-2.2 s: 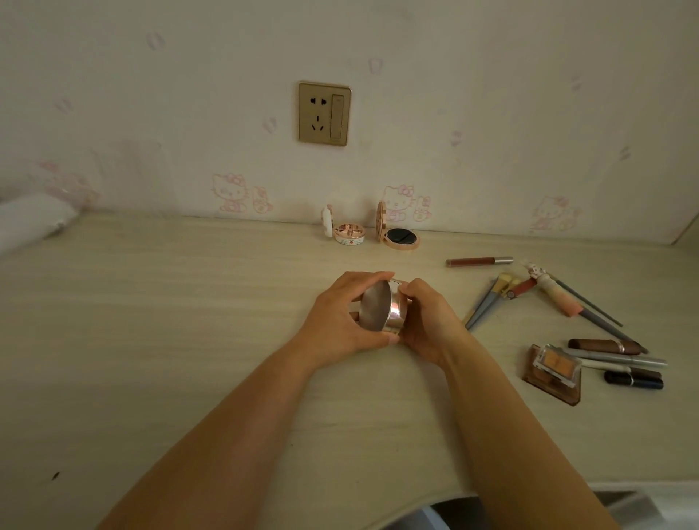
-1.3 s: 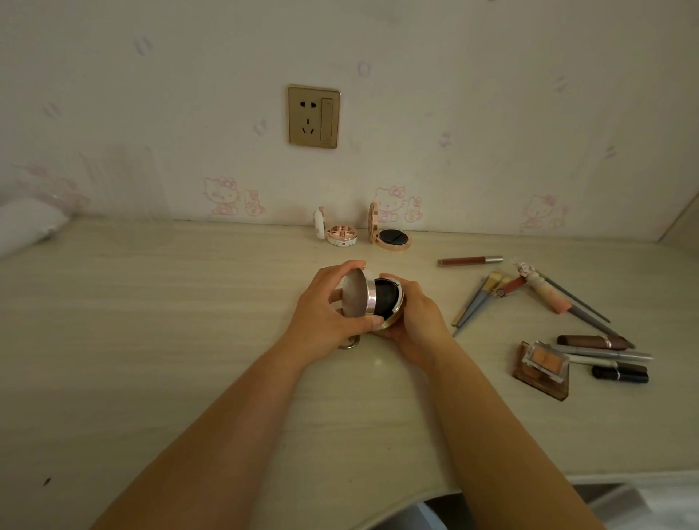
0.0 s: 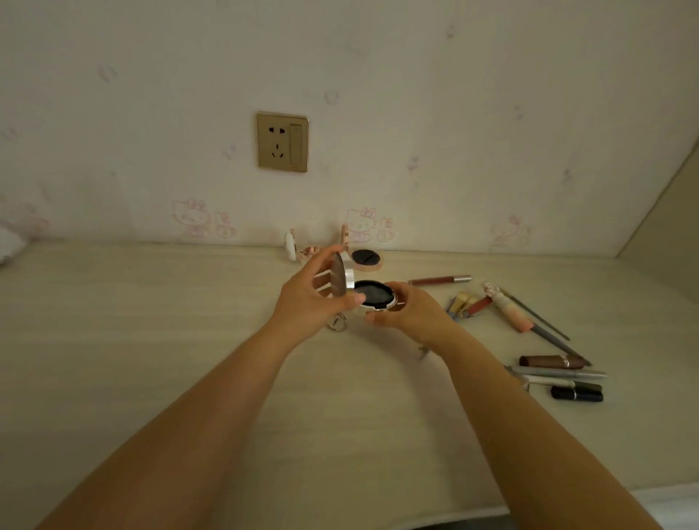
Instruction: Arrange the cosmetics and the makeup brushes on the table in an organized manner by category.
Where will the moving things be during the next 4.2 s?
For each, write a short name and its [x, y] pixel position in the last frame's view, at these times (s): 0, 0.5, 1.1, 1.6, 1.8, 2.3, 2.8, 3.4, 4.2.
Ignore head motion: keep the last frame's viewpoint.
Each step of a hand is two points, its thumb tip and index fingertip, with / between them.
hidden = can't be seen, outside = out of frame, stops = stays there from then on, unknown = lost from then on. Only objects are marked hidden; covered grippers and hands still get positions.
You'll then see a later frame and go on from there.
silver cushion compact with ring: [364, 290] [418, 240] [415, 249] stops
left hand: [365, 295]/[347, 245] [419, 252]/[412, 208] [418, 255]/[408, 219] [416, 262]/[409, 222] [405, 268]/[407, 221] [389, 258]/[408, 220] [396, 260]/[406, 218] [406, 290]/[408, 281] [509, 393]/[505, 347]
right hand: [361, 316]/[376, 287] [416, 260]/[432, 240] [413, 267]/[426, 256] [407, 272]/[421, 263] [408, 272]/[422, 262] [413, 274]/[429, 263] [410, 272]/[426, 259] [451, 269]/[444, 263] [503, 388]/[511, 361]

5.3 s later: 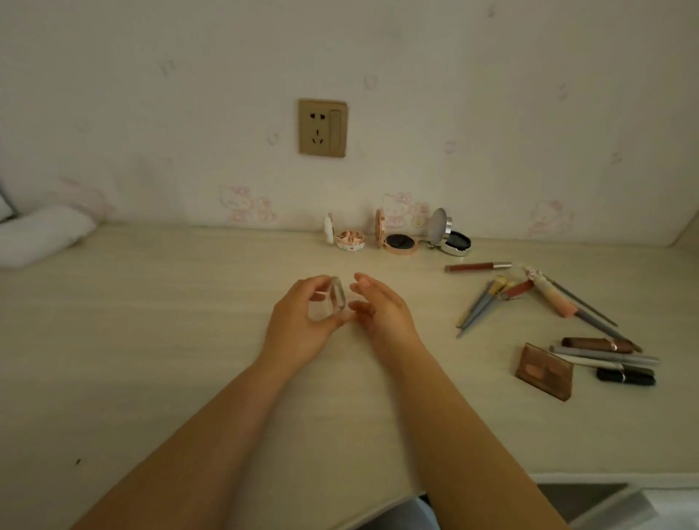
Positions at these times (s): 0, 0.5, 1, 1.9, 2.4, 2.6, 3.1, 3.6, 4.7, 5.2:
orange eyeshadow in clear case: [335, 296] [338, 298] [338, 305] [349, 299] [336, 298] [337, 300] [337, 306] [337, 309] [337, 264] [337, 263]
left hand: [355, 310]/[338, 277] [349, 319]/[341, 278] [345, 324]/[344, 293] [349, 316]/[337, 280] [337, 309]/[324, 280] [338, 311]/[326, 282] [328, 312]/[323, 285] [331, 316]/[325, 290] [331, 265]/[323, 248] [309, 250]/[301, 242]
right hand: [355, 281]/[349, 271] [343, 299]/[327, 294] [344, 304]/[324, 307] [359, 298]/[333, 302] [343, 301]/[341, 274] [344, 307]/[339, 283] [346, 315]/[344, 288] [343, 314]/[343, 290] [341, 265]/[346, 251] [361, 278]/[366, 272]

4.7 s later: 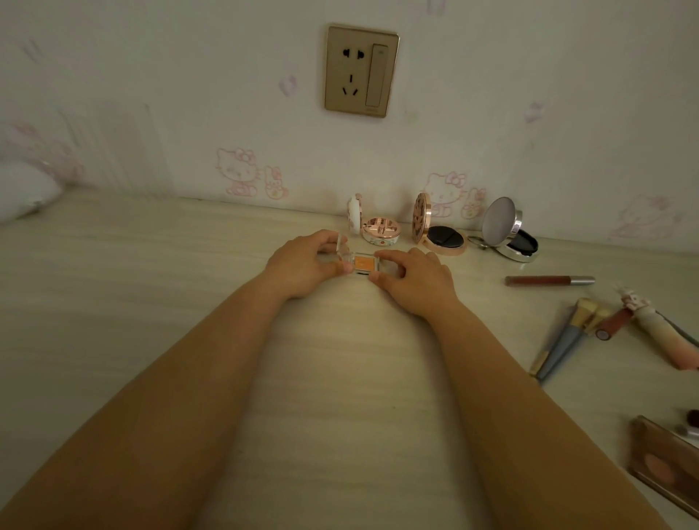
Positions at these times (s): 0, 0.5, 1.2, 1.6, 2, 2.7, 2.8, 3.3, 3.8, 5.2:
brown eyeshadow palette: [666, 464] [666, 464] [657, 456] [652, 447] [546, 370] [389, 337] [390, 339] [399, 341] [397, 335] [426, 304]
left hand: [356, 266]/[347, 240] [331, 248]/[320, 235] [669, 494]/[653, 411] outside/[677, 401] [578, 418]/[560, 320] [410, 379]/[391, 300] [412, 383]/[394, 303] [410, 376]/[392, 300] [395, 348]/[383, 288] [415, 302]/[399, 271]
right hand: [370, 266]/[376, 245] [398, 289]/[403, 278] outside/[697, 437] outside [599, 375]/[567, 371] [413, 334]/[380, 346] [412, 336]/[374, 341] [422, 332]/[379, 340] [418, 330]/[415, 298] [434, 320]/[450, 285]

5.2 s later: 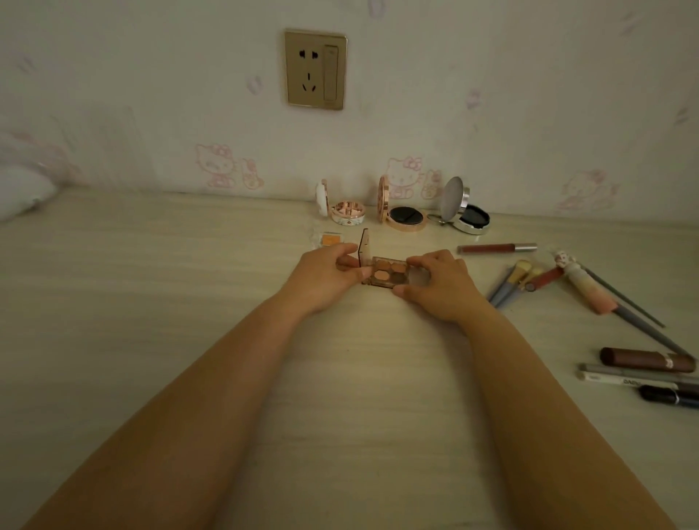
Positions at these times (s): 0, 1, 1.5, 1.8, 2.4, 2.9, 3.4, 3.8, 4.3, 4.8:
brown eyeshadow palette: [384, 272] [388, 250] [385, 246] stops
pink eyeshadow in clear case: hidden hidden hidden hidden hidden [519, 271] [534, 270] [515, 252] [412, 248] [382, 269]
bunch of blue-gray makeup brushes: [509, 286] [509, 286] [509, 286] [509, 286] [501, 286] [473, 283] [463, 284] [504, 296] [491, 295] [491, 295]
left hand: [372, 269]/[360, 244] [374, 253]/[364, 244] [375, 250]/[358, 233] [411, 245]/[401, 243] [535, 302]/[532, 288] [496, 283]/[493, 284] [486, 280]/[484, 279] [490, 287]/[496, 285] [412, 251]/[411, 230] [396, 290]/[387, 245]
right hand: [391, 285]/[407, 255] [390, 259]/[397, 246] [392, 254]/[402, 243] [473, 247]/[467, 236] [556, 292]/[555, 269] [515, 276]/[521, 249] [523, 269]/[549, 254] [513, 254]/[520, 241] [412, 250]/[415, 232] [399, 265]/[386, 249]

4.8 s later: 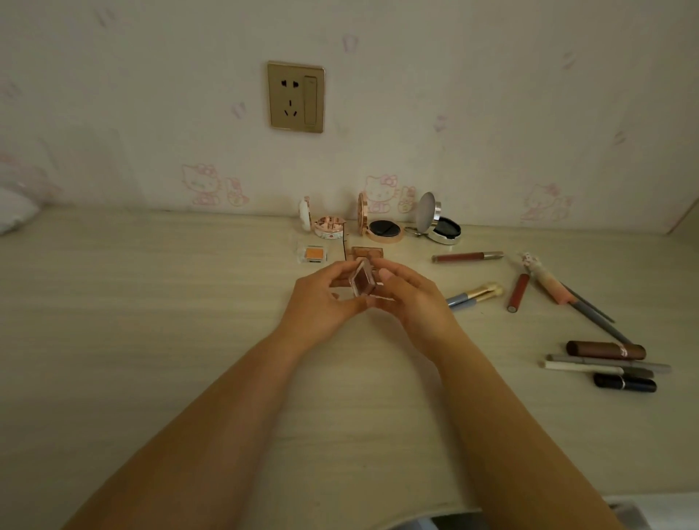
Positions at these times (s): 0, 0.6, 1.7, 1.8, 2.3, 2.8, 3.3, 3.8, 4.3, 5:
pink eyeshadow in clear case: [363, 279] [366, 288] [362, 281] [364, 285] [409, 287] [419, 270] [415, 262] stops
brown lip gloss with silver cap: [467, 257] [467, 257] [467, 257] [467, 257] [467, 257] [467, 257] [467, 257] [467, 257] [467, 257] [470, 240]
bunch of blue-gray makeup brushes: [459, 299] [459, 299] [459, 299] [469, 293] [499, 276] stops
left hand: [376, 297]/[366, 257] [374, 308]/[365, 262] [356, 287]/[352, 258] [359, 290]/[352, 260] [409, 294]/[395, 261] [408, 268]/[400, 258] [396, 256]/[394, 245] [399, 246]/[394, 256] [399, 250]/[385, 235] [434, 234]/[440, 235]
right hand: [378, 274]/[365, 260] [372, 284]/[356, 295] [367, 284]/[363, 265] [363, 299]/[368, 270] [414, 293]/[415, 270] [424, 272]/[426, 263] [423, 264]/[422, 267] [425, 263]/[424, 266] [427, 262]/[425, 263] [490, 246]/[483, 240]

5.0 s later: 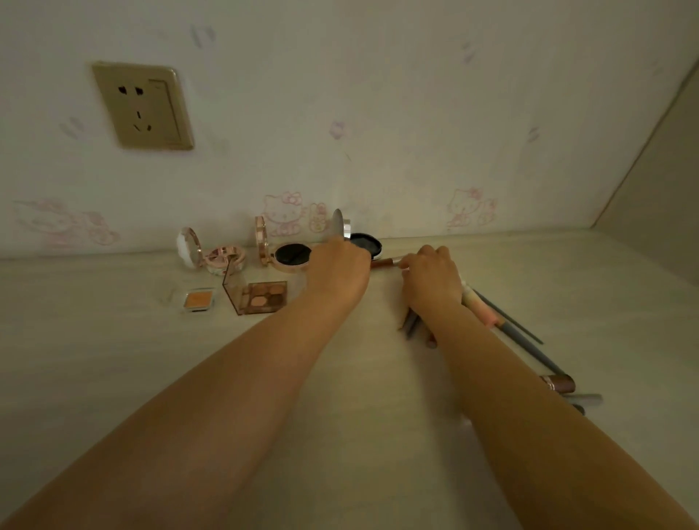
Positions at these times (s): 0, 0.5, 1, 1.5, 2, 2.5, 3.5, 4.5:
brown lip gloss with silver cap: [383, 263] [393, 269] [354, 293] [112, 439] [90, 468] [86, 461] [76, 465] [163, 344]
left hand: [344, 260]/[354, 259] [357, 261]/[360, 255] [342, 294]/[338, 277] [144, 375]/[150, 393] [150, 408]/[149, 400] [145, 403]/[142, 392] [133, 405]/[152, 389] [165, 333]/[170, 319]
right hand: [410, 266]/[404, 258] [409, 263]/[403, 257] [377, 284]/[371, 282] [202, 375]/[218, 370] [217, 375]/[218, 412] [213, 387]/[209, 386] [220, 371]/[206, 384] [266, 321]/[266, 311]

